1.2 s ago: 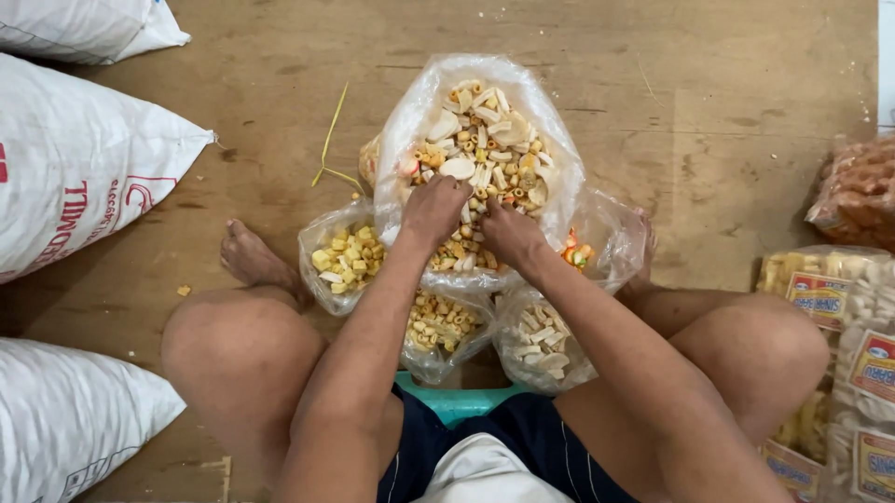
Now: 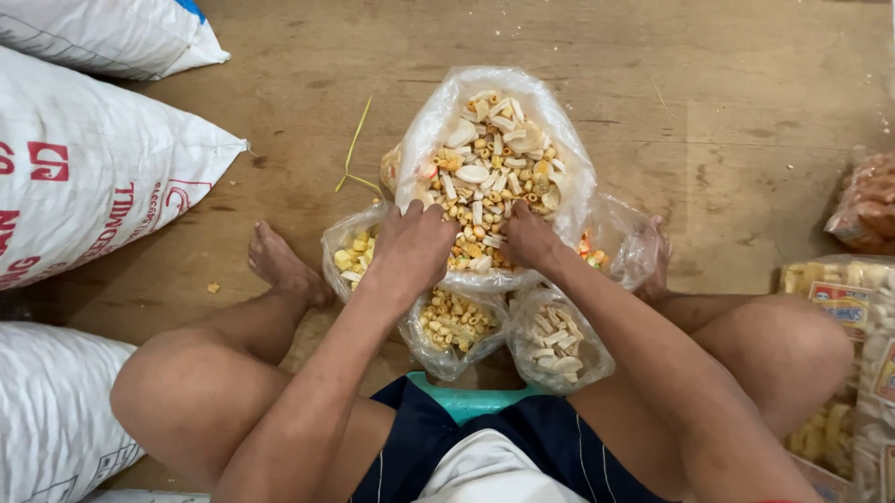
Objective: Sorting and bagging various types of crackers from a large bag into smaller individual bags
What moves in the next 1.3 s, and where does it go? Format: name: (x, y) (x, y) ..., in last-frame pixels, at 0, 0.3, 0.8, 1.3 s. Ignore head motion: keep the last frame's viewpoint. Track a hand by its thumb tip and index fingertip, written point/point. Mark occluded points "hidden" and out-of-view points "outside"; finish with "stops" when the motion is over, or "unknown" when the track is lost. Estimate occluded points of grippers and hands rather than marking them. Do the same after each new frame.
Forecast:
white stick crackers: hidden hidden (503, 238) (542, 293)
left hand: (435, 251)/(443, 241) (432, 254)/(440, 243) (437, 259)/(445, 247) (479, 298)/(485, 280)
right hand: (502, 249)/(507, 240) (492, 254)/(502, 239) (505, 257)/(504, 237) (556, 316)/(552, 291)

